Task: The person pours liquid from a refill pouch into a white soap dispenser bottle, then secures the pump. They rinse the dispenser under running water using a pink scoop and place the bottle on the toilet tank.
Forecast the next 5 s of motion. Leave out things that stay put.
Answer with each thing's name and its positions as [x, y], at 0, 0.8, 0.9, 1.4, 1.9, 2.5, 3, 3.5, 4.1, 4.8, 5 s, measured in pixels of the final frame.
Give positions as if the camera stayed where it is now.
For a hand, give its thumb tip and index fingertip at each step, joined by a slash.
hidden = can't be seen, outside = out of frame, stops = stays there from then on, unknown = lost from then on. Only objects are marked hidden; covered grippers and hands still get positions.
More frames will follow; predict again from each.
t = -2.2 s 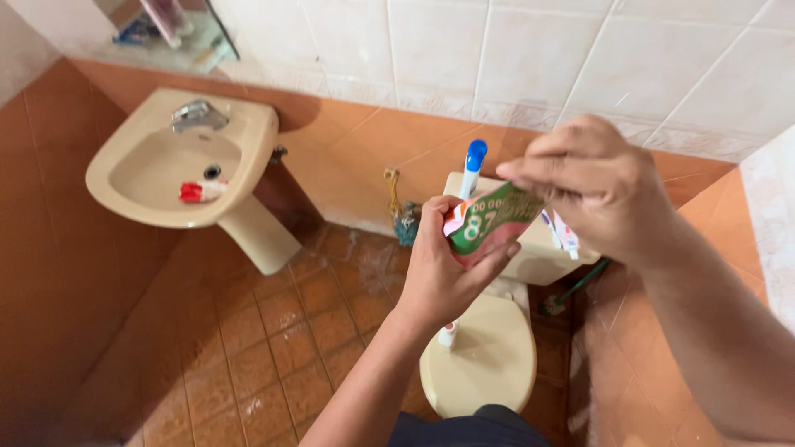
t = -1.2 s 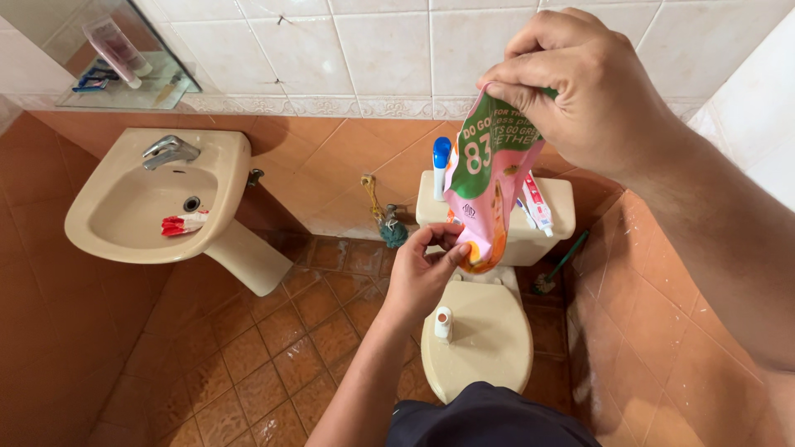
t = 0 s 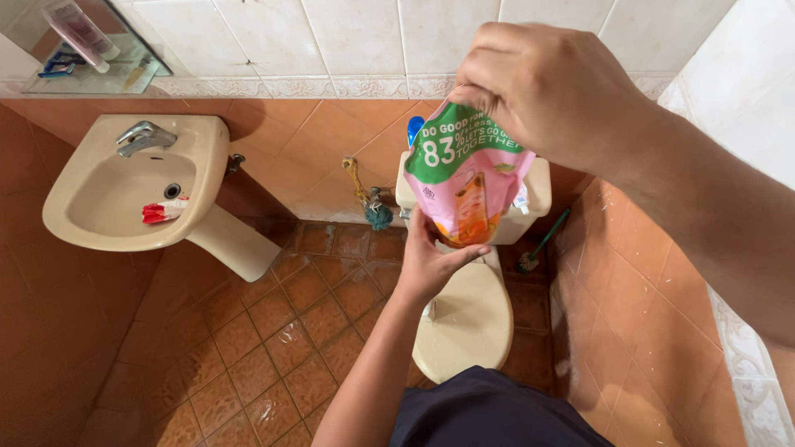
pink and green refill pouch: [468, 176] [499, 200] [502, 203] [512, 216] [508, 239] [521, 253] [514, 257] [503, 250] [496, 209] [477, 156] [476, 155]
left hand: [486, 248]/[447, 201] [475, 289]/[474, 230] [456, 261]/[462, 216] [459, 224]/[461, 221] [472, 247]/[474, 242] [487, 260]/[489, 252] [480, 262]/[481, 256] [463, 246]/[465, 241] [438, 243]/[431, 230] [386, 331]/[384, 326] [387, 326]/[385, 321]
right hand: [452, 103]/[472, 88] [496, 108]/[495, 107] [500, 129]/[498, 122] [523, 170]/[529, 155] [527, 217]/[534, 208] [557, 239]/[565, 233] [555, 249]/[569, 243] [532, 226]/[542, 228] [496, 164]/[509, 167] [487, 116]/[491, 120] [494, 111]/[494, 121]

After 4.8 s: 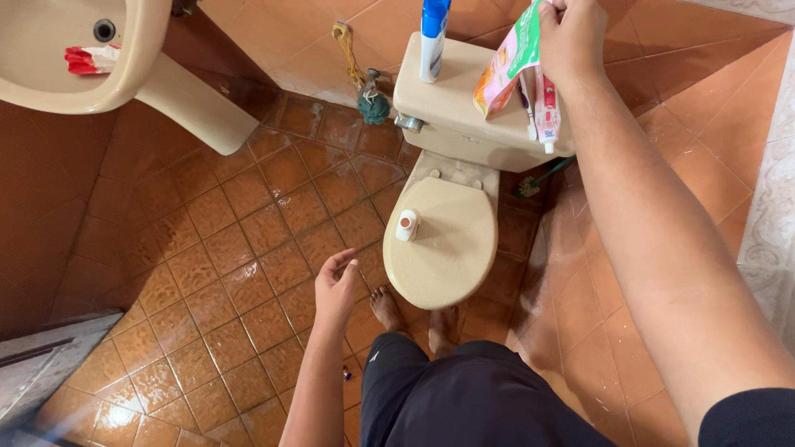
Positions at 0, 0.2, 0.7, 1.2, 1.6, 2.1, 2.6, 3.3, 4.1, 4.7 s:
pink and green refill pouch: [509, 62] [509, 61] [493, 79] stops
blue pump with white tube: [347, 372] [347, 372] [347, 372] [347, 372] [347, 372] [346, 374] [352, 373] [367, 335] [488, 241] [469, 229]
left hand: [355, 262]/[354, 254] [356, 257]/[355, 249] [347, 275]/[338, 263] [316, 354]/[306, 356] [333, 388]/[321, 395] [350, 371]/[337, 380] [351, 370]/[344, 377] [361, 336]/[348, 332] [425, 244]/[388, 224] [423, 233]/[403, 213]
right hand: [542, 1]/[546, 10] outside/[549, 12] [504, 161]/[488, 174] [395, 302]/[385, 314] [371, 331]/[363, 342] [388, 343]/[385, 350] [382, 356]/[382, 360] [364, 353]/[359, 329] [475, 254]/[485, 239] [457, 237]/[458, 219]

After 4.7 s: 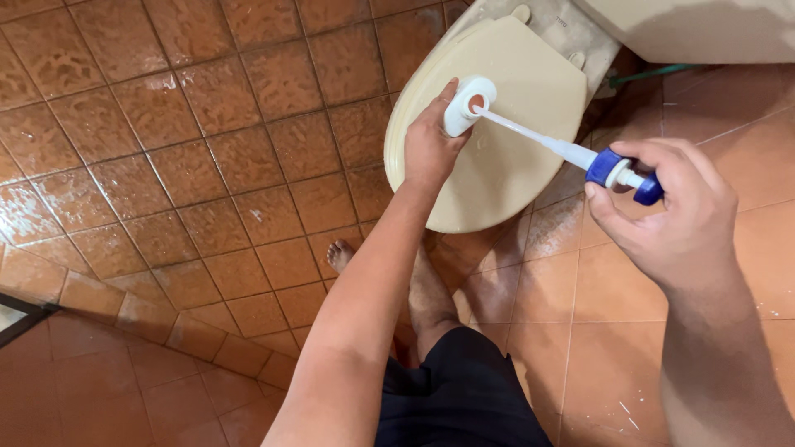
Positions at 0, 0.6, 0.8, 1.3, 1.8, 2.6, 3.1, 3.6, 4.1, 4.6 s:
white soap bottle: [467, 107] [372, 166] [270, 306] hidden hidden hidden hidden hidden hidden hidden
blue pump with white tube: [594, 163] [522, 244] hidden hidden hidden hidden hidden hidden hidden hidden
left hand: [474, 126]/[453, 78] [381, 201]/[347, 119] [303, 337]/[233, 241] unknown
right hand: [590, 183]/[621, 148] [540, 386]/[569, 301] unknown

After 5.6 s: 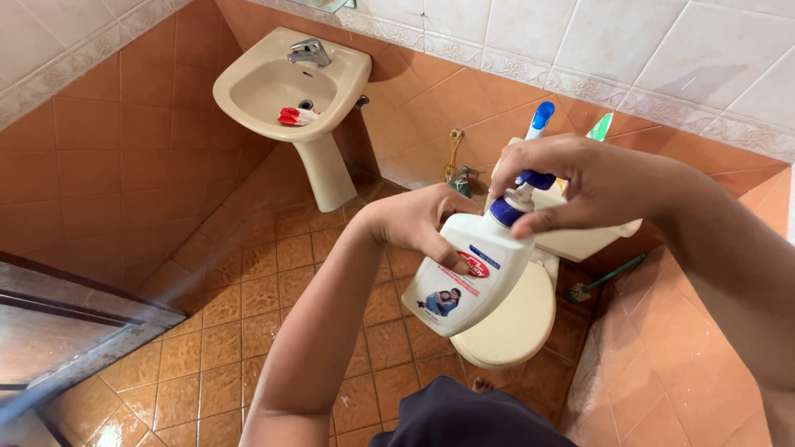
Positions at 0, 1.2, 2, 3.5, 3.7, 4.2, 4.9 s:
white soap bottle: [470, 273] [475, 287] [465, 294] [442, 250] [439, 258] [447, 245] [463, 242]
blue pump with white tube: [518, 199] [536, 218] [530, 229] [423, 171] [415, 172] [435, 164] [447, 168]
left hand: [459, 273]/[480, 246] [469, 288]/[496, 261] [457, 291]/[484, 266] [449, 198]/[438, 205] [441, 201]/[428, 206] [402, 159]/[405, 134] [439, 154]/[456, 134]
right hand: [518, 241]/[490, 205] [531, 264]/[500, 221] [532, 268]/[505, 238] [440, 273]/[445, 227] [439, 278]/[434, 230] [443, 259]/[442, 219] [457, 255]/[466, 219]

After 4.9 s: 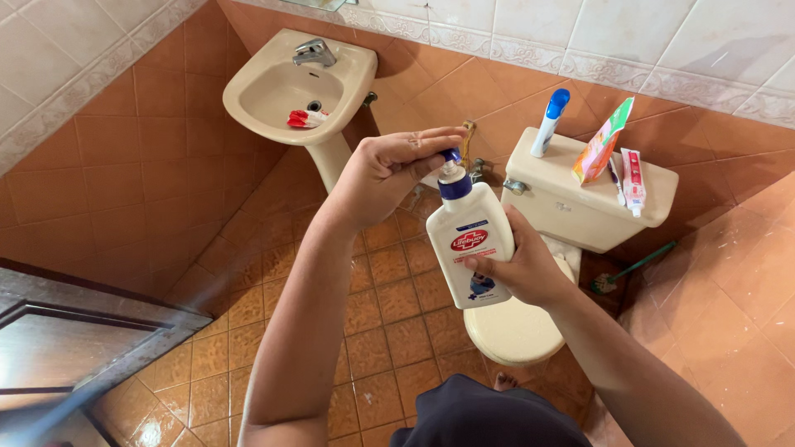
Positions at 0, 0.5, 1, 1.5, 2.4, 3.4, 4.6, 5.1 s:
white soap bottle: [473, 247] [475, 252] [472, 267] [463, 298] [562, 219] [710, 297] outside outside
blue pump with white tube: [452, 173] [460, 171] [443, 190] [420, 210] [581, 129] [794, 285] outside outside
left hand: [442, 161]/[459, 140] [470, 192]/[471, 174] [476, 210]/[460, 222] [457, 231]/[425, 243] [521, 217]/[523, 188] [683, 298]/[718, 291] outside outside
right hand: [467, 261]/[476, 223] [471, 267]/[475, 221] [468, 284]/[470, 240] [471, 306]/[452, 254] [566, 224]/[566, 189] [728, 316]/[750, 309] outside outside

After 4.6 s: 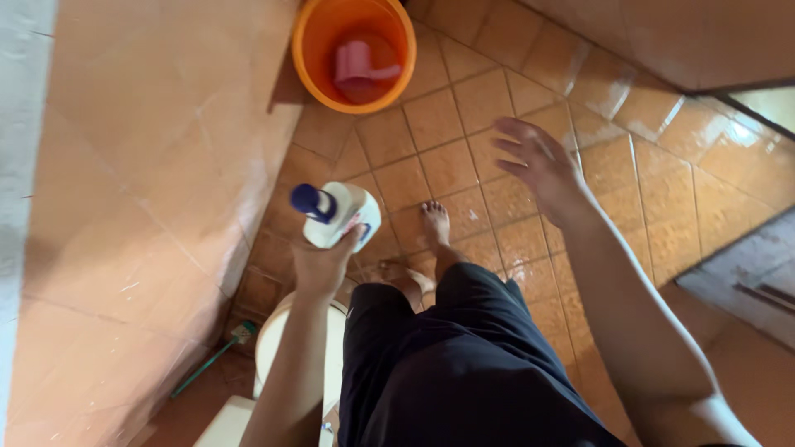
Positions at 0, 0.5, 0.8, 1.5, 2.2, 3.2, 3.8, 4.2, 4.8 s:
white soap bottle: [344, 217] [292, 189] [256, 170] [323, 143] [310, 149] [280, 100] [529, 236] [587, 344] [595, 371]
blue pump with white tube: [314, 202] [274, 177] [252, 161] [324, 143] [297, 151] [253, 7] [601, 169] [668, 290] [673, 322]
pink heart-shaped scoop: [360, 65] [360, 65] [360, 65] [360, 65] [367, 80] outside outside outside outside
left hand: [360, 228]/[350, 211] [310, 198]/[298, 175] [270, 179]/[261, 158] [332, 149]/[328, 132] [321, 152]/[313, 146] [285, 96]/[282, 58] [560, 239]/[553, 198] [630, 354]/[609, 302] [635, 381]/[616, 332]
right hand: [528, 132]/[506, 123] outside outside [383, 97]/[390, 83] [379, 94]/[392, 99] [459, 87]/[454, 102] outside outside outside

